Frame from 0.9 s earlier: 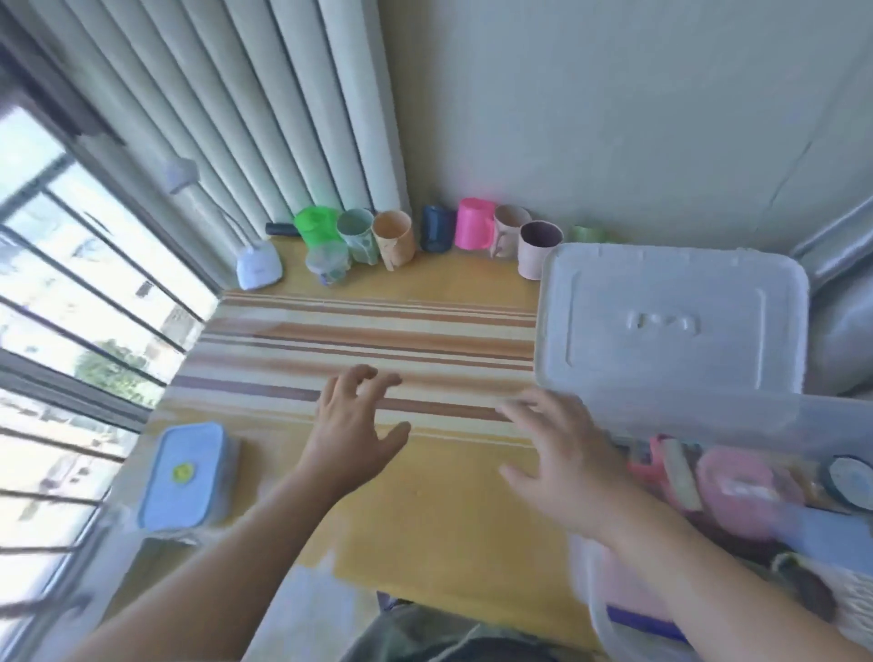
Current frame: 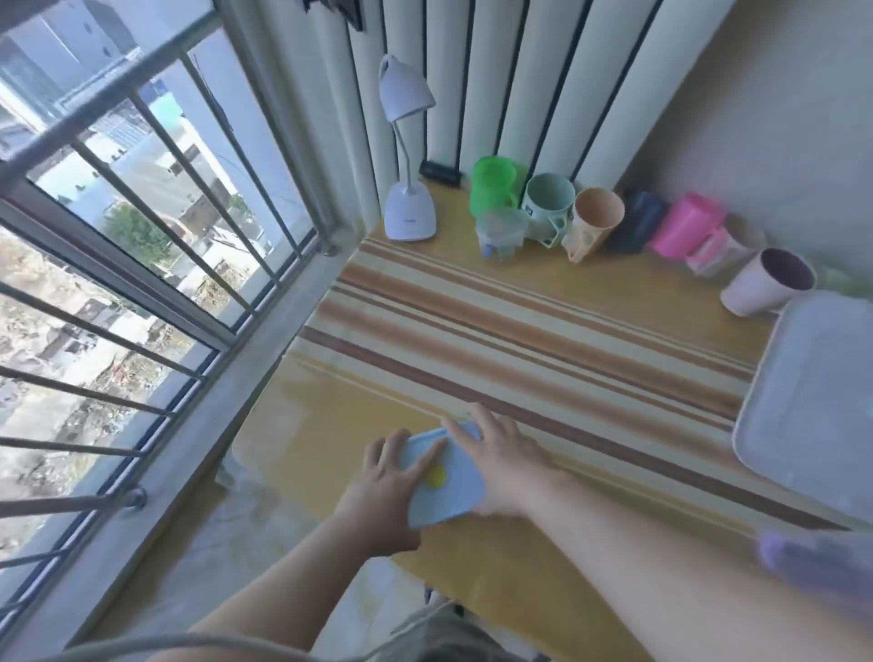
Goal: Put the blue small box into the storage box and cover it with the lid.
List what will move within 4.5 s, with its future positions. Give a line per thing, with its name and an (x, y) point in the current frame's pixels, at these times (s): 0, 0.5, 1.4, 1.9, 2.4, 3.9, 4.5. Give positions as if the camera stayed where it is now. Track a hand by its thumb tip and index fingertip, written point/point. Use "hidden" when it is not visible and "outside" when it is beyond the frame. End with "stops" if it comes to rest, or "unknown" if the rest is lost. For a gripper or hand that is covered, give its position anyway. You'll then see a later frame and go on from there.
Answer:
small blue box with yellow valve: (439, 478) (510, 498) outside outside outside outside outside
white storage box lid: (816, 403) (816, 403) (816, 403) (816, 403) (816, 403) (816, 403) (849, 411)
left hand: (418, 529)/(440, 435) (485, 506)/(487, 429) outside outside outside outside outside/(787, 367)
right hand: (472, 504)/(445, 415) (547, 521)/(525, 443) outside outside outside outside outside

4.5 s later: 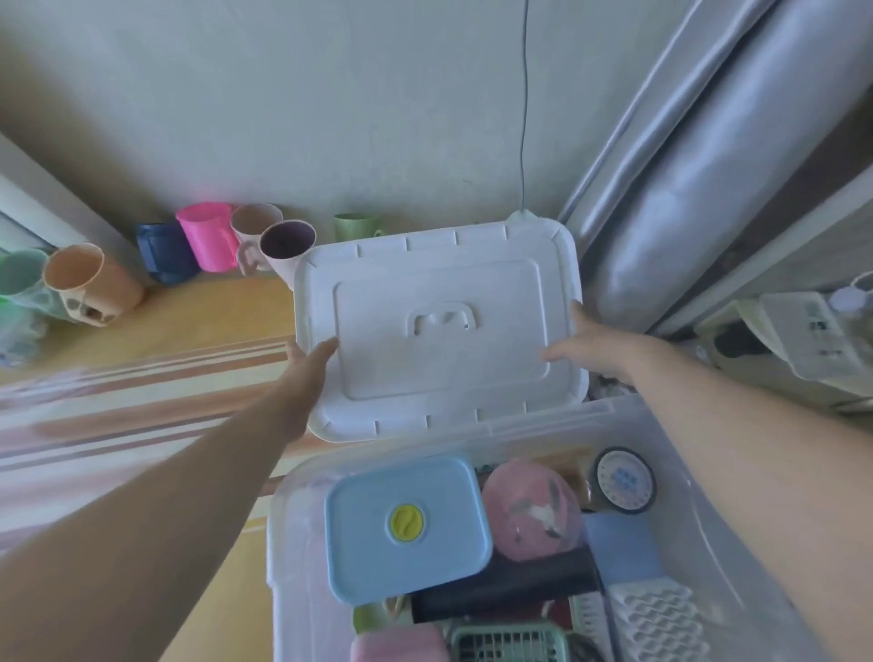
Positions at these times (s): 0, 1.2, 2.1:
white storage box lid: (441, 328) (520, 597) (449, 462)
clear plastic storage box: (525, 560) (510, 602) (447, 492)
left hand: (333, 336)/(302, 337) (306, 614)/(254, 537) (283, 528)/(242, 468)
right hand: (535, 349)/(565, 297) (720, 587)/(700, 522) (620, 491)/(643, 417)

